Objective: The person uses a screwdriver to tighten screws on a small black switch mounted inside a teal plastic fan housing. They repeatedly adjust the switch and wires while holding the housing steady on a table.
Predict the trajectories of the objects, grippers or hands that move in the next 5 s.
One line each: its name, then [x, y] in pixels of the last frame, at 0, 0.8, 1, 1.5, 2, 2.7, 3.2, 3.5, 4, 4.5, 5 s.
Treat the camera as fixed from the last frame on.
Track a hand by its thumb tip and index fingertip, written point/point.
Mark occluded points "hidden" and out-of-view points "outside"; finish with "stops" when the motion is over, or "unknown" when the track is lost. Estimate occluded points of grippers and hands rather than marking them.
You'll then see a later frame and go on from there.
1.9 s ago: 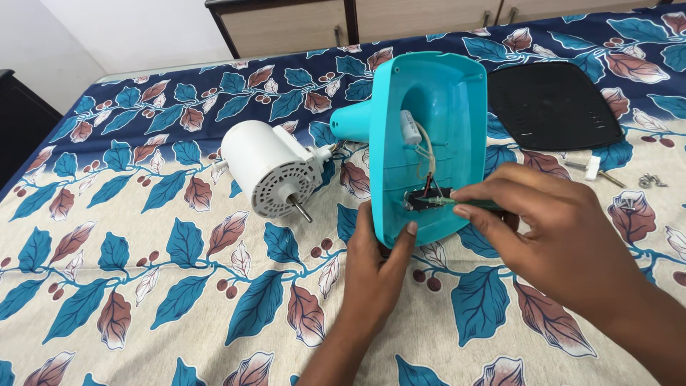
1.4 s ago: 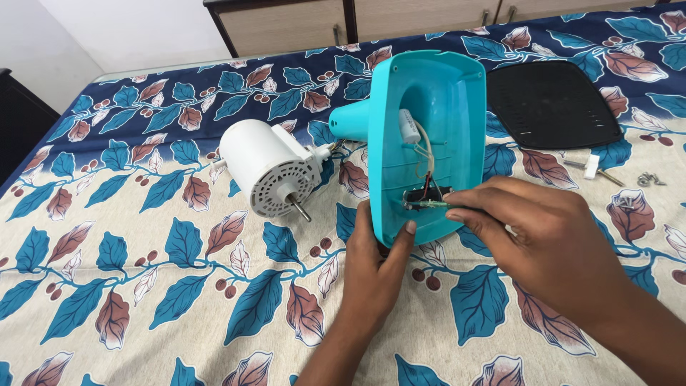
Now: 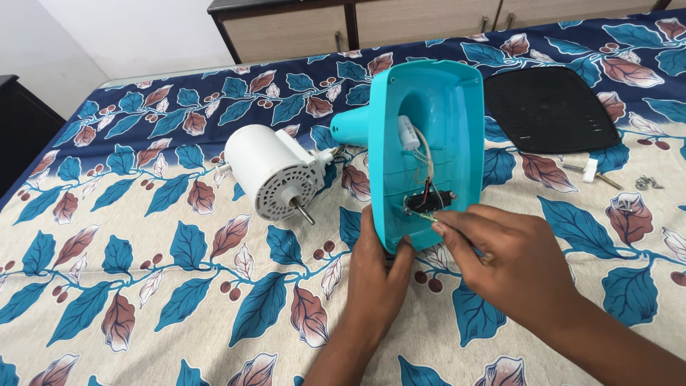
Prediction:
teal plastic fan housing: [426, 153] [419, 155] [417, 158] [398, 167] stops
green-handled screwdriver: [446, 224] [486, 187] [492, 190] [492, 207] [491, 209] [485, 212] [469, 205] stops
left hand: [405, 238]/[385, 203] [397, 224]/[367, 192] [380, 218]/[366, 192] [364, 221]/[354, 196] [364, 223]/[357, 197] [372, 210]/[371, 194] [365, 206]/[377, 207] [362, 208]/[376, 201] [363, 208]/[375, 206] [364, 209]/[375, 203] [365, 210]/[374, 201]
right hand: [439, 235]/[438, 218] [483, 196]/[482, 183] [486, 195]/[489, 184] [496, 207]/[492, 209] [494, 211]/[490, 212] [478, 225]/[479, 208] [498, 219]/[468, 195] [485, 224]/[467, 199] [470, 214]/[465, 202] [476, 217]/[466, 197] [487, 221]/[472, 201]

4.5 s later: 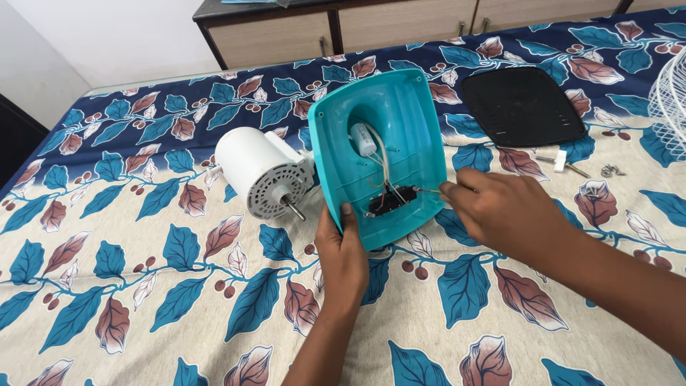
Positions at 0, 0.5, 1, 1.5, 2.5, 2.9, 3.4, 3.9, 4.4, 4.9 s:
green-handled screwdriver: [444, 193] [440, 194] [443, 195] [450, 197] [407, 221] [404, 223] [423, 225] [467, 197] [463, 198] [448, 190]
left hand: [345, 203]/[356, 197] [346, 203]/[355, 194] [348, 203]/[355, 195] [348, 203]/[354, 196] [366, 222]/[351, 186] [368, 224]/[340, 182] [364, 224]/[350, 184] [359, 221]/[343, 182] [358, 219]/[352, 187] [357, 202]/[362, 199]
right hand: [450, 206]/[442, 187] [461, 209]/[447, 191] [445, 203]/[442, 196] [448, 199]/[446, 200] [425, 241]/[405, 215] [426, 250]/[404, 220] [426, 231]/[414, 215] [463, 202]/[459, 192] [459, 205]/[454, 194] [454, 205]/[443, 185]

